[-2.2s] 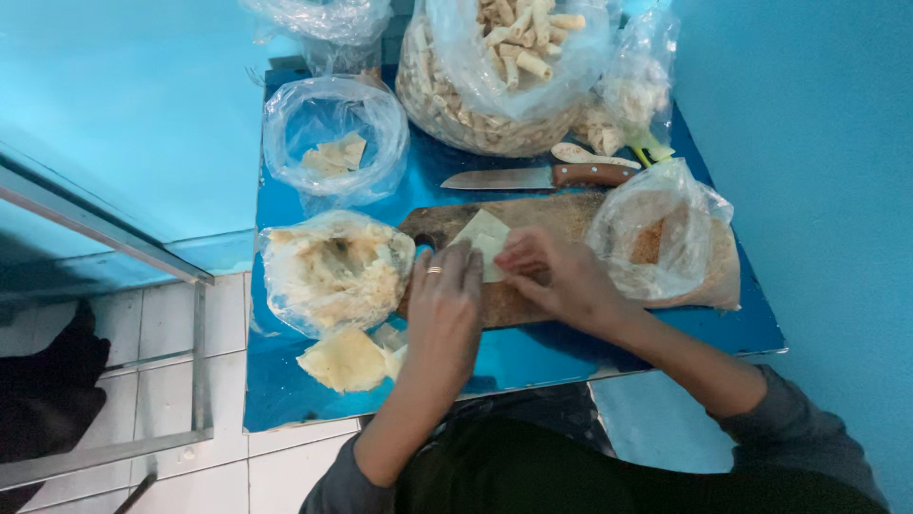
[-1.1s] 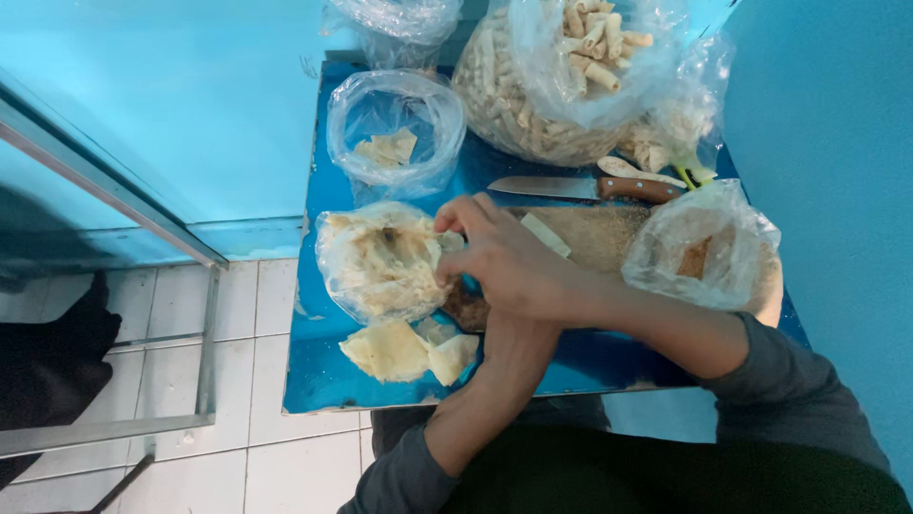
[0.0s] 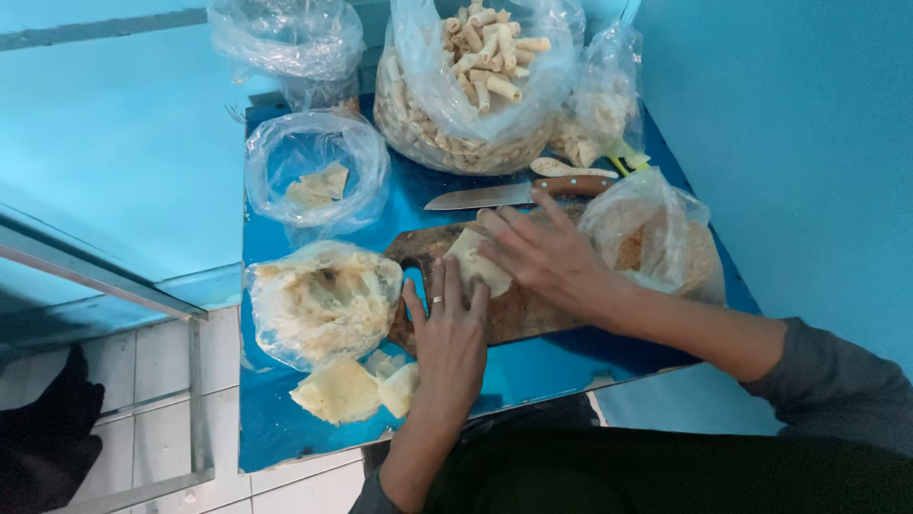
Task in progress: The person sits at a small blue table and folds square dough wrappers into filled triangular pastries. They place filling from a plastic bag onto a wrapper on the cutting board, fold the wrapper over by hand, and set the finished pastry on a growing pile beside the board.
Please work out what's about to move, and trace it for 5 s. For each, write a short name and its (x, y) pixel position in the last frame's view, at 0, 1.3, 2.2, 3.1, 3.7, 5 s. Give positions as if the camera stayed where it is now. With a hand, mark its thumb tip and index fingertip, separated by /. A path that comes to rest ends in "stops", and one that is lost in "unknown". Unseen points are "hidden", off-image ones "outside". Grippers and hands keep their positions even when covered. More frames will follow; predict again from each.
left hand: (471, 313)/(474, 285) (486, 305)/(477, 277) (432, 311)/(430, 287) (445, 298)/(441, 280) (454, 301)/(450, 287) (446, 301)/(444, 289)
right hand: (513, 263)/(485, 242) (462, 247)/(395, 238) (610, 278)/(605, 223) (634, 241)/(664, 195) (480, 279)/(479, 236) (485, 282)/(489, 264)

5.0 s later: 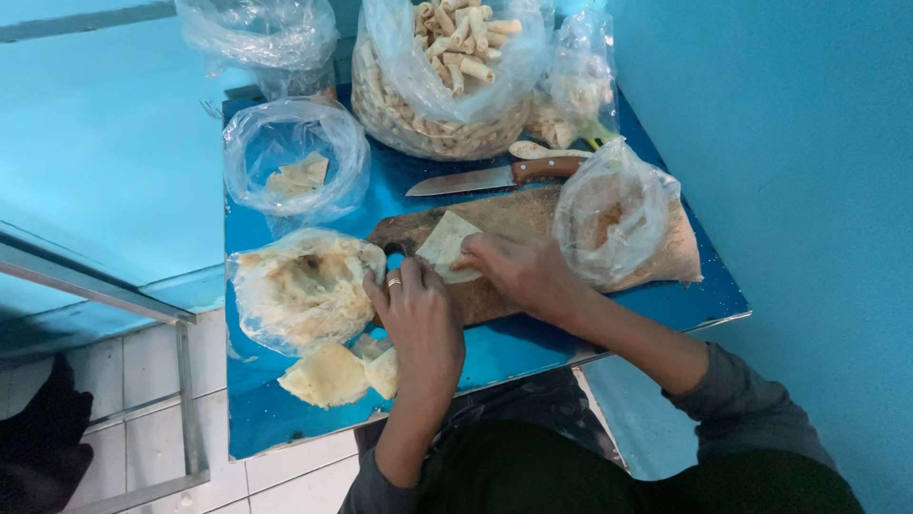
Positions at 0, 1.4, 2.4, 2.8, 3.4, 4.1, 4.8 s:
left hand: (430, 289)/(428, 277) (431, 288)/(429, 278) (446, 298)/(435, 273) (451, 290)/(439, 271) (443, 288)/(437, 275) (433, 290)/(432, 279) (448, 269)/(443, 255)
right hand: (468, 268)/(471, 250) (598, 229)/(577, 210) (430, 253)/(371, 254) (427, 249)/(378, 255) (416, 218)/(395, 203) (486, 271)/(481, 225) (470, 263)/(474, 213)

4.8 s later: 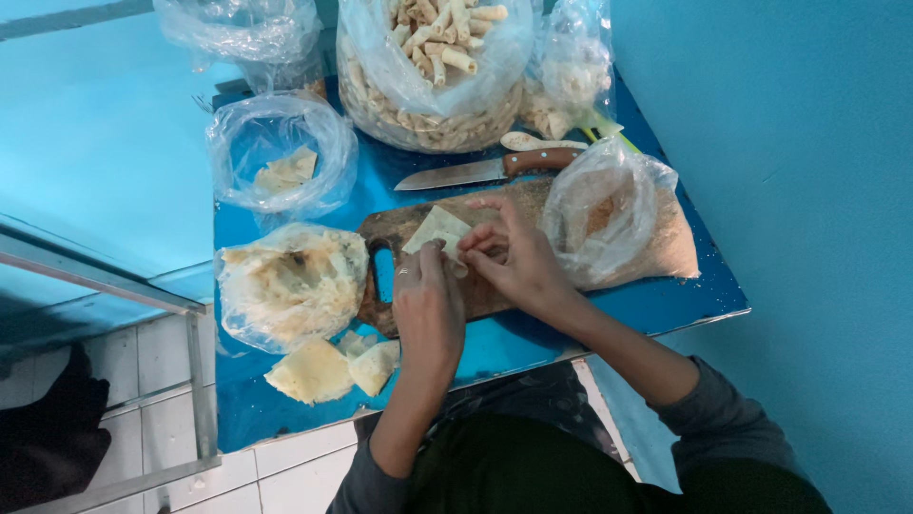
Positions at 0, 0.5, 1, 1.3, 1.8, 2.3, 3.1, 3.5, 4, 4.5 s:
left hand: (445, 262)/(441, 248) (445, 277)/(448, 239) (428, 246)/(427, 218) (430, 251)/(431, 215) (431, 259)/(433, 233) (429, 243)/(429, 218) (431, 244)/(433, 229) (436, 255)/(434, 245) (432, 249)/(431, 236) (437, 242)/(433, 229)
right hand: (468, 255)/(473, 205) (468, 272)/(447, 216) (447, 240)/(429, 184) (448, 245)/(433, 201) (457, 246)/(457, 206) (455, 244)/(452, 212) (456, 246)/(451, 217) (450, 243)/(455, 212) stops

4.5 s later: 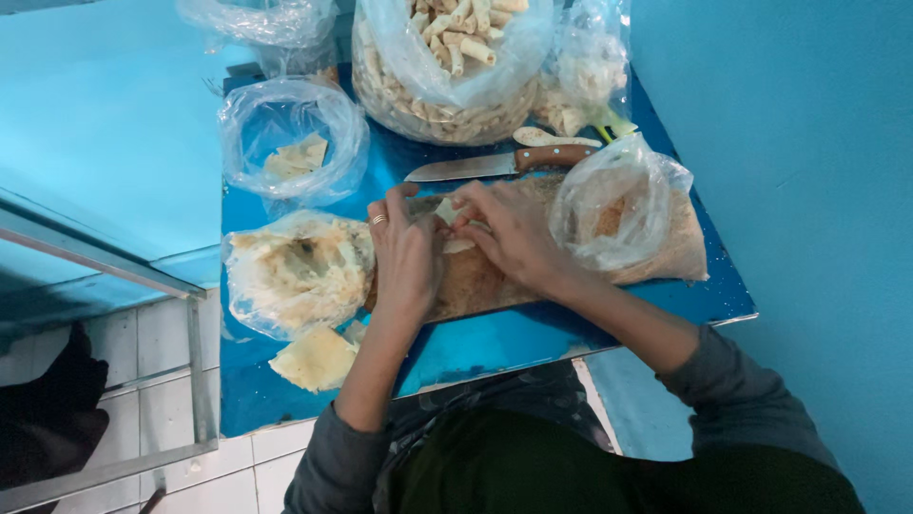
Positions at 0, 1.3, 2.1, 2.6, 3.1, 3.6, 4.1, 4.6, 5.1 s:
pale square dough wrapper: (449, 213) (486, 104) hidden hidden hidden hidden hidden hidden hidden
left hand: (444, 236)/(440, 222) (442, 250)/(413, 226) (408, 242)/(397, 233) (407, 250)/(399, 244) (422, 245)/(419, 240) (425, 247)/(424, 247) (431, 237)/(429, 237) (439, 228)/(434, 232) (454, 242)/(435, 225)
right hand: (458, 232)/(458, 202) (514, 127)/(518, 53) (593, 226)/(596, 187) (594, 266)/(587, 223) (650, 193)/(679, 157) (580, 177)/(600, 141) (469, 235)/(471, 216) (492, 211)/(497, 178) (618, 185)/(653, 148)

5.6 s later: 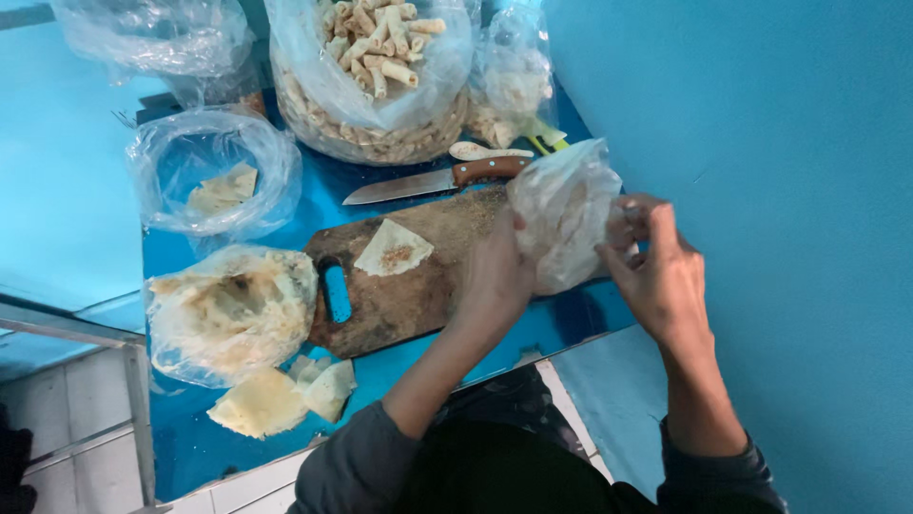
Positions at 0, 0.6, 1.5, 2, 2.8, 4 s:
left hand: (528, 252)/(516, 222) (512, 249)/(486, 209) (523, 222)/(512, 206) (496, 200)/(491, 202) (504, 204)/(516, 156) (354, 288)/(356, 273)
right hand: (603, 245)/(628, 201) (578, 275)/(566, 240) (597, 224)/(630, 179) (610, 169)/(594, 180) (594, 177)/(589, 150) (595, 223)/(591, 181)

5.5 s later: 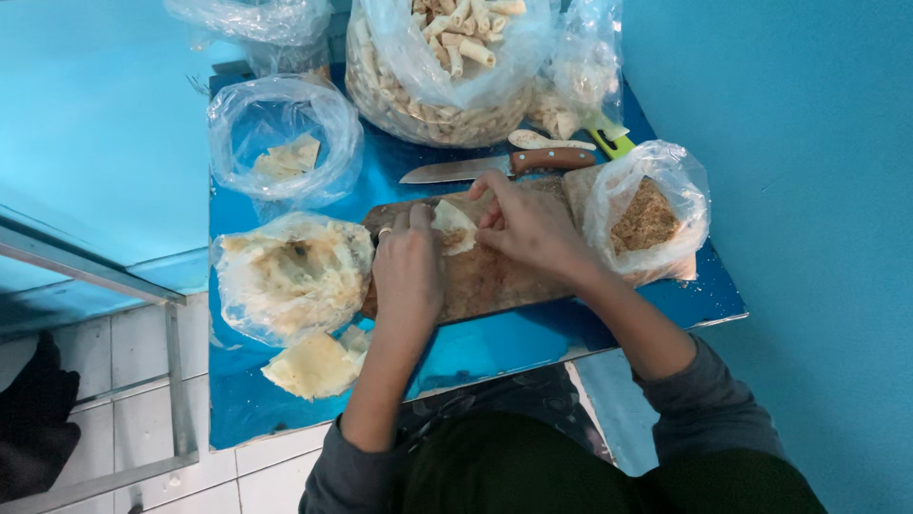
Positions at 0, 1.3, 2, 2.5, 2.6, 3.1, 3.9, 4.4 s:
pale square dough wrapper: (454, 228) (442, 226) (444, 218) (442, 211) (442, 213) (440, 224) stops
left hand: (432, 238)/(429, 219) (430, 247)/(426, 245) (428, 221)/(426, 211) (428, 219)/(423, 207) (426, 233)/(423, 221) (430, 237)/(425, 231) (439, 236)/(434, 227) (428, 206)/(417, 169)
right hand: (479, 235)/(480, 196) (463, 246)/(454, 217) (451, 222)/(454, 204) (447, 223)/(444, 192) (454, 230)/(447, 197) (459, 237)/(461, 225) (455, 229)/(460, 212) (448, 219)/(453, 205)

